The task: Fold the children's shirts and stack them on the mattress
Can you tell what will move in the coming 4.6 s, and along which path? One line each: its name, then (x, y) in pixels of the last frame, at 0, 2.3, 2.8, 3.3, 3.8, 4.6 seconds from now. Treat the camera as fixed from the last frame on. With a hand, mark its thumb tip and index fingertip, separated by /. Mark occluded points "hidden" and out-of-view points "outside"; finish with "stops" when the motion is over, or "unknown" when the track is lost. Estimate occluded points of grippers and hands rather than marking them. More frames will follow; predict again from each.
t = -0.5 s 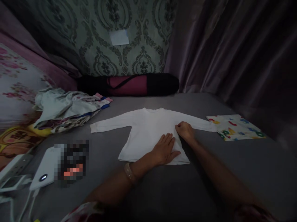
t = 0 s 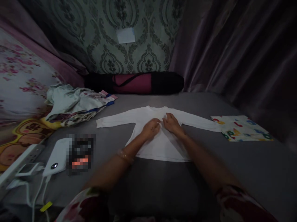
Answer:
left hand: (160, 128)/(162, 127) (181, 122)/(176, 113) (181, 123)/(178, 114) (172, 116)/(169, 109) (154, 105)/(153, 109) (150, 110)/(149, 110)
right hand: (165, 119)/(167, 115) (217, 110)/(220, 111) unknown

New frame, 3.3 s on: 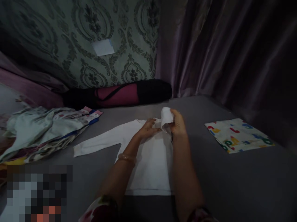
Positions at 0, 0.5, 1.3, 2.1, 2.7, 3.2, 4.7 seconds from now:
left hand: (162, 130)/(158, 121) (140, 119)/(140, 122) (137, 124)/(137, 123) (132, 126)/(131, 126) (115, 122)/(115, 124) (93, 140)/(93, 142) (81, 139)/(84, 138)
right hand: (170, 109)/(171, 110) (158, 111)/(156, 117) (159, 122)/(162, 119) (156, 123)/(163, 119) (139, 134)/(141, 127) (128, 136)/(132, 127) (121, 132)/(124, 125)

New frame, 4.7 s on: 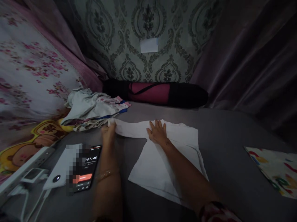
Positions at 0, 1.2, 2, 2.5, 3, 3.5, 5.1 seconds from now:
left hand: (114, 125)/(115, 124) (174, 129)/(171, 124) (153, 132)/(154, 122) (159, 131)/(157, 125) (161, 131)/(159, 125) (163, 134)/(161, 127) (152, 146)/(150, 134)
right hand: (148, 129)/(150, 122) (185, 125)/(172, 128) (187, 132)/(188, 128) (189, 133)/(187, 129) (185, 132)/(184, 126) (165, 137)/(164, 129) (202, 149)/(199, 149)

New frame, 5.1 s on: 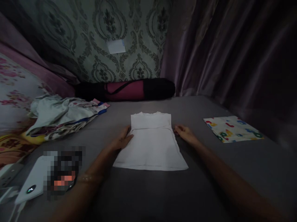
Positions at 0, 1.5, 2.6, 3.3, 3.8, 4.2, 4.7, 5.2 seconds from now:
white long-sleeved child's shirt: (151, 140) (152, 141) (151, 141) (151, 140) (151, 141) (151, 142) (151, 141) (151, 133)
left hand: (133, 134)/(131, 126) (131, 140)/(133, 134) (130, 146)/(128, 136) unknown
right hand: (174, 127)/(173, 128) (171, 143)/(168, 139) (171, 145)/(168, 138) (175, 157)/(170, 151) (184, 167)/(175, 156) (186, 162)/(177, 159) (185, 161)/(177, 158) (179, 145)/(178, 146)

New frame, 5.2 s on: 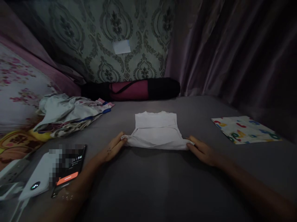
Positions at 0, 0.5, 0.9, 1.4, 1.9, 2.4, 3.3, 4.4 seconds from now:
white long-sleeved child's shirt: (156, 132) (157, 127) (157, 124) stops
left hand: (127, 138)/(125, 143) (128, 124)/(128, 127) (134, 115)/(135, 116) (135, 113)/(135, 113) (136, 114)/(135, 115) (133, 118)/(131, 123) (137, 130)/(134, 131) (132, 132)/(132, 129)
right hand: (187, 145)/(186, 147) (188, 129)/(188, 132) (180, 117)/(179, 118) (175, 114)/(177, 115) (175, 115)/(177, 117) (182, 115)/(180, 121) (177, 131)/(179, 132) (178, 132)/(180, 134)

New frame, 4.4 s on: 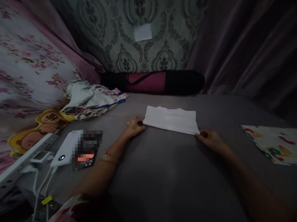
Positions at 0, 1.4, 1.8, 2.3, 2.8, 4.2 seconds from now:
left hand: (145, 126)/(145, 123) (165, 117)/(164, 111) (166, 117)/(164, 111) (165, 116)/(164, 111) (161, 115)/(155, 110) (157, 112)/(153, 108)
right hand: (196, 134)/(197, 136) (167, 119)/(166, 111) (167, 119)/(166, 112) (166, 118)/(166, 112) (173, 117)/(177, 112) (185, 112)/(188, 110)

